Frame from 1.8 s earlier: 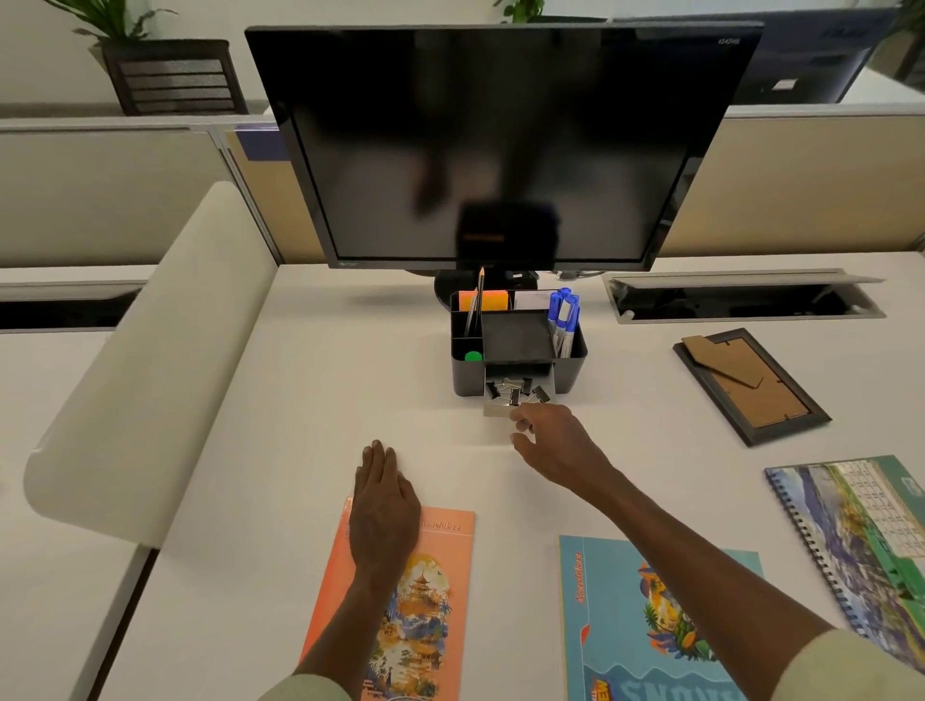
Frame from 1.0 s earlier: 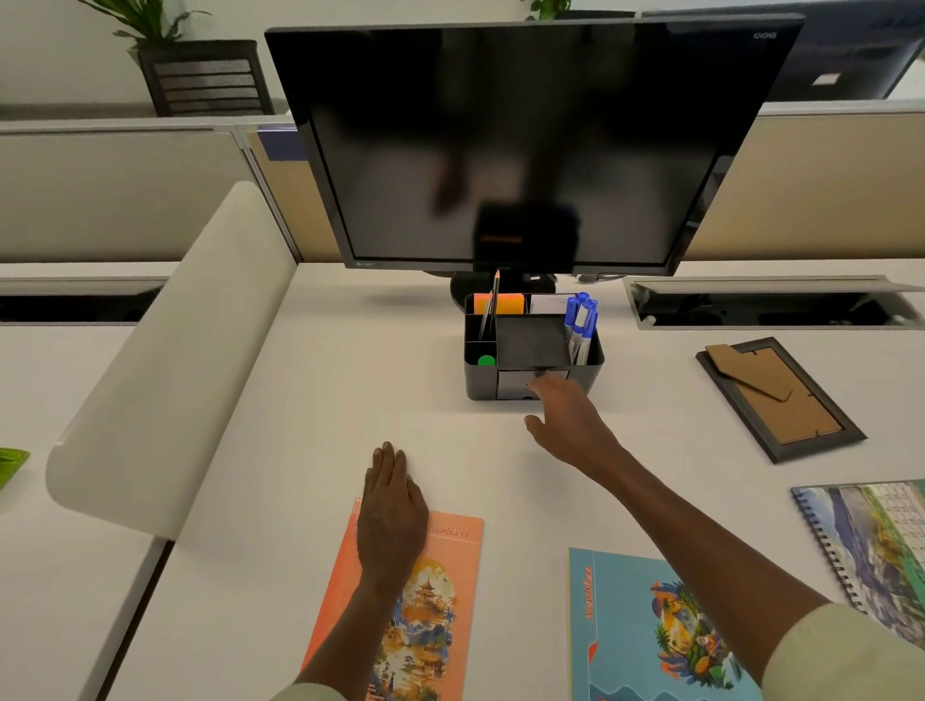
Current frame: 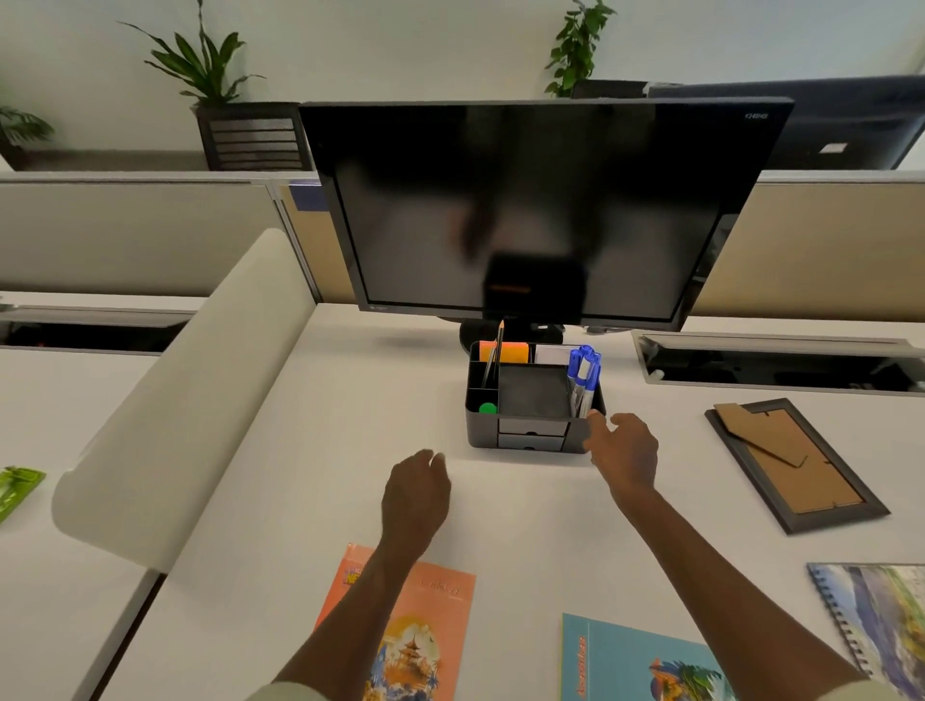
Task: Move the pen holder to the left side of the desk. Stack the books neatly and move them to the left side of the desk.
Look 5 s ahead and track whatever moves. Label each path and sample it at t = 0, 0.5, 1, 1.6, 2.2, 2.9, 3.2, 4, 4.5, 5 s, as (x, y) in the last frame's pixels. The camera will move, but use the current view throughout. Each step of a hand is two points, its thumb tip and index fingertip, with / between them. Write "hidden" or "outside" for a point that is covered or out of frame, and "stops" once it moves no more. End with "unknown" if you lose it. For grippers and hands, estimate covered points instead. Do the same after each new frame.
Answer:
black pen holder with drawer: (535, 400) (534, 398) (489, 398) (337, 386) (299, 372) (284, 365) (283, 365) (287, 375) stops
orange notebook: (393, 650) (393, 650) (393, 650) (393, 650) (393, 650) (393, 650) (393, 650) (393, 650) (380, 686) (401, 664)
left hand: (435, 453)/(436, 466) (466, 397)/(467, 419) (424, 420)/(428, 439) (307, 441)/(315, 464) (298, 410)/(310, 420) (289, 397)/(294, 405) (289, 392)/(291, 404) (316, 488)/(302, 490) (397, 616)/(314, 581) (375, 586)/(359, 589)
right hand: (597, 411)/(608, 421) (598, 412)/(590, 428) (562, 404)/(556, 421) (399, 360)/(404, 366) (329, 392)/(345, 359) (322, 390)/(332, 345) (325, 393)/(331, 341) (400, 434)/(410, 397) (501, 519)/(503, 478) (566, 608)/(578, 554)

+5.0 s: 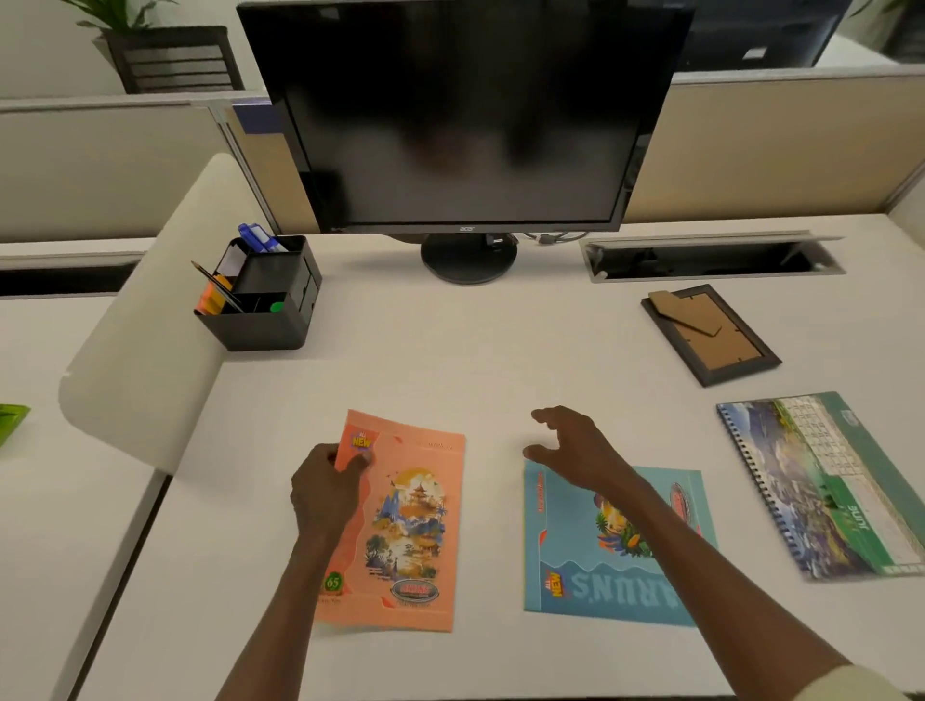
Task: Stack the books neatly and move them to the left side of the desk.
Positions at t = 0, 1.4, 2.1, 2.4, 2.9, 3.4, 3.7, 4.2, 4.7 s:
orange notebook: (395, 520) (406, 410) (390, 418) (381, 407) (405, 386) (447, 365) (469, 366) (479, 391) (483, 388)
blue notebook: (619, 542) (619, 542) (616, 540) (605, 514) (523, 395) (477, 394) (489, 392) (478, 397) (479, 389)
left hand: (365, 451)/(352, 458) (383, 431)/(379, 420) (365, 447)/(360, 441) (355, 436)/(349, 424) (384, 412)/(382, 396) (429, 394)/(431, 379) (437, 387)/(439, 373) (437, 386)/(434, 368) (439, 394)/(435, 370)
right hand: (525, 450)/(535, 414) (523, 474)/(528, 420) (581, 508)/(587, 473) (571, 458)/(582, 457) (567, 364)/(562, 346) (521, 344)/(537, 332) (514, 377)/(524, 350) (501, 383)/(513, 354) (498, 389)/(513, 361)

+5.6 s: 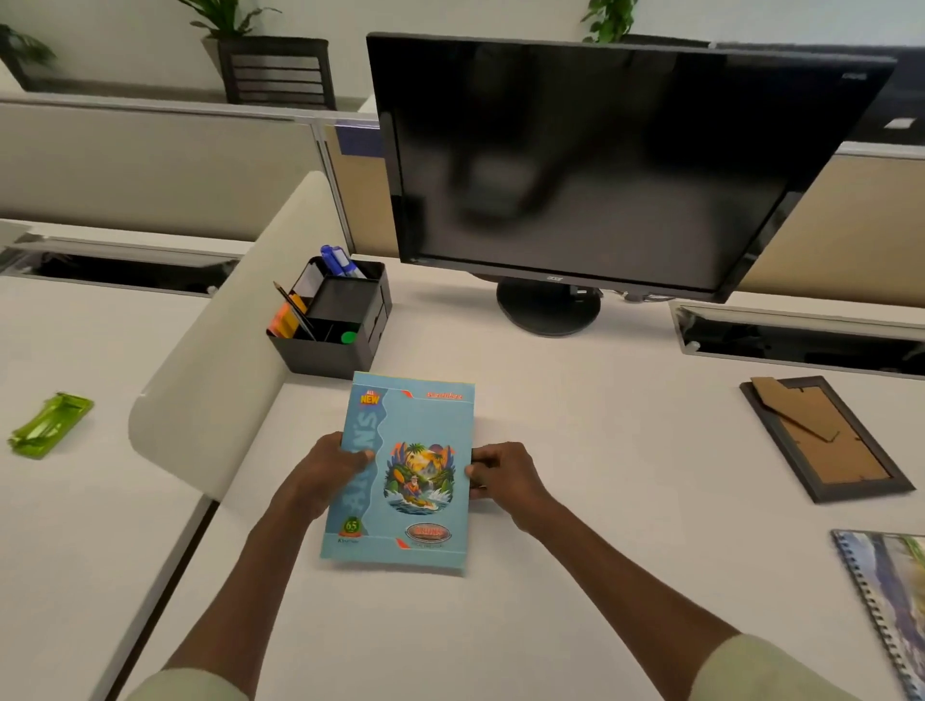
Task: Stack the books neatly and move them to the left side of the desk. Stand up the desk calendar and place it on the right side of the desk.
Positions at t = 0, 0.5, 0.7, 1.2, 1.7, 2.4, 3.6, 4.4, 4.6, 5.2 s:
orange notebook: (402, 474) (352, 469) (337, 465) hidden hidden hidden hidden hidden hidden hidden
blue notebook: (403, 470) (358, 475) (343, 473) (311, 468) (308, 466) (304, 451) (272, 427) stops
spiral-bound desk calendar: (890, 600) (890, 600) (890, 600) (890, 600) (890, 600) (890, 600) (890, 600) (833, 624) (822, 619) (839, 614)
left hand: (371, 452)/(370, 458) (322, 435)/(309, 447) (328, 437)/(312, 430) (321, 442)/(310, 433) (316, 439)/(306, 429) (333, 426)/(312, 405) (697, 506)/(681, 468) (856, 554)/(849, 541) (845, 537)/(827, 517) outside
right hand: (473, 472)/(461, 465) (413, 470)/(405, 466) (401, 466)/(392, 466) (368, 454)/(361, 458) (356, 448)/(360, 452) (454, 449)/(461, 438) (816, 592)/(822, 557) outside outside outside

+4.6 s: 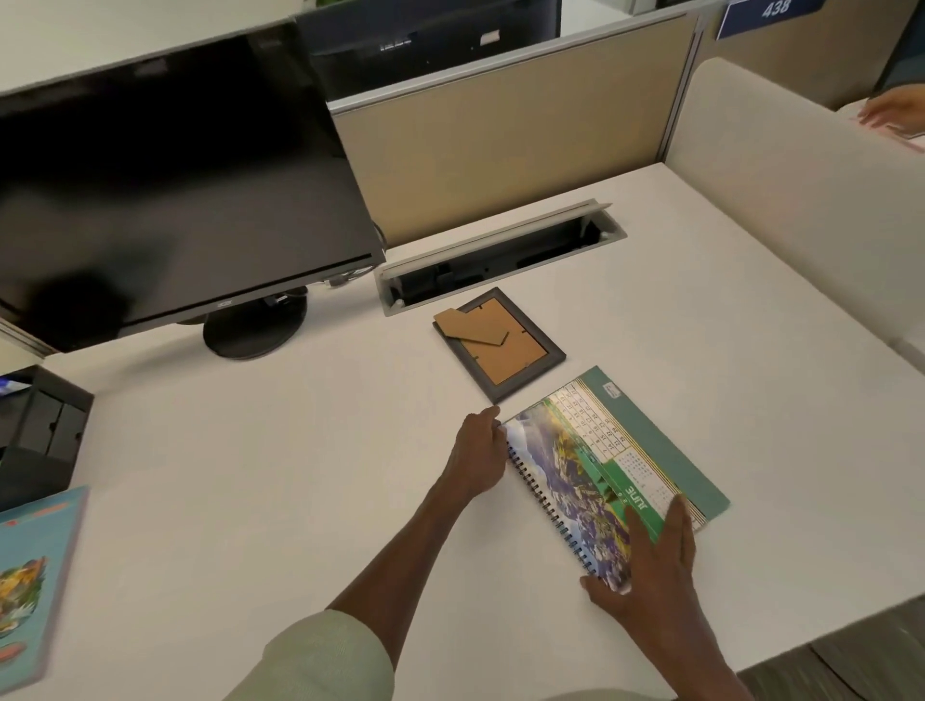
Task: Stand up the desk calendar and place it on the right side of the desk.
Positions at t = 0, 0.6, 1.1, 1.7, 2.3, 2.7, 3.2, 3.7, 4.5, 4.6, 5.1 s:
spiral-bound desk calendar: (611, 471) (612, 463) (647, 440) (671, 410) (668, 412) (667, 418) (681, 389) (691, 356) (687, 350) stops
left hand: (497, 428)/(497, 414) (512, 393)/(521, 398) (557, 338)/(547, 362) (601, 290)/(568, 340) (601, 287)/(578, 329) (590, 316)/(614, 349) (600, 315)/(616, 337) (635, 338)/(620, 331) (608, 355)/(570, 325) (594, 345)/(559, 323) (467, 352)/(454, 331)
right hand: (584, 584)/(627, 511) (673, 504)/(707, 483) (771, 451)/(760, 435) (785, 399)/(780, 403) (741, 449)/(745, 459) (662, 486)/(683, 480) (690, 446)/(706, 446) (704, 409)/(719, 405) (732, 419)/(759, 403) (733, 427)/(762, 413) (567, 431)/(568, 396)

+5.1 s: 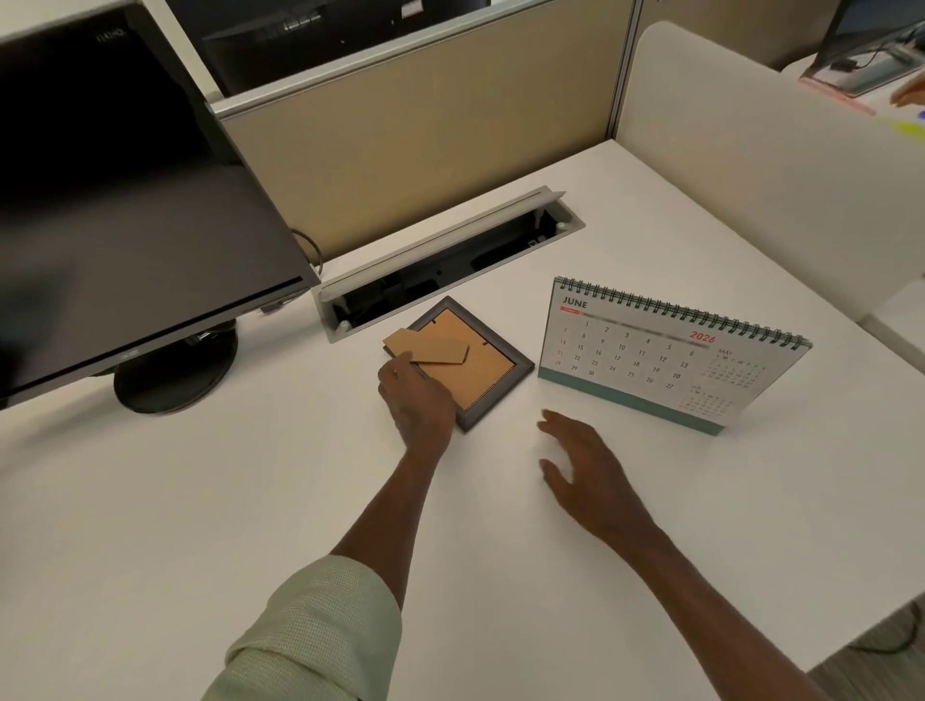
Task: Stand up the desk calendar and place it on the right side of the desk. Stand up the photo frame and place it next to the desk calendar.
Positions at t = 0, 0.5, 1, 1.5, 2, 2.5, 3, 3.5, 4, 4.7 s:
dark photo frame: (461, 363) (455, 358) (449, 360) (425, 378) (385, 423) (406, 389) (436, 355) (463, 328) (475, 326) (481, 323)
left hand: (425, 381)/(408, 358) (404, 356)/(386, 339) (399, 348)/(391, 340) (387, 351)/(399, 362) (375, 378)/(380, 392) (351, 304)/(405, 357) (376, 313)/(419, 316) (401, 282)/(450, 296) (416, 278)/(456, 295) (423, 280)/(463, 295)
right hand: (544, 462)/(542, 422) (489, 431)/(485, 387) (485, 437)/(475, 395) (488, 429)/(461, 386) (436, 431)/(421, 388) (446, 395)/(451, 388) (482, 404)/(481, 392) (500, 389)/(506, 369) (516, 394)/(521, 378) (520, 390)/(522, 379)

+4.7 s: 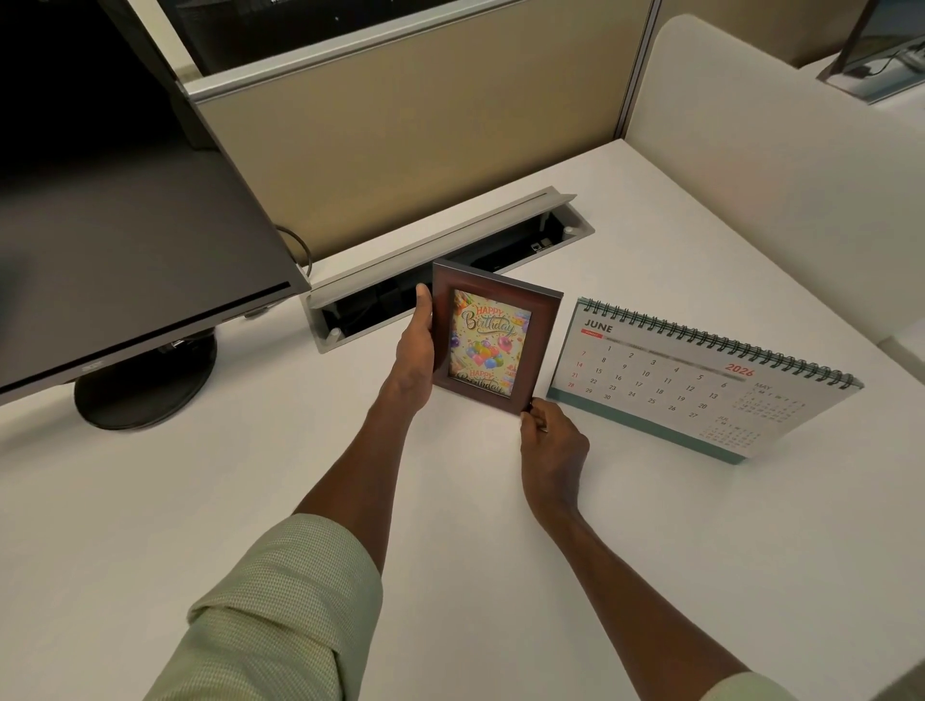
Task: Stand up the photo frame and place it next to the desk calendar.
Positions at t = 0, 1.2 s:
left hand: (426, 291)/(469, 308) (363, 410)/(405, 410)
right hand: (529, 412)/(531, 400) (538, 442)/(541, 422)

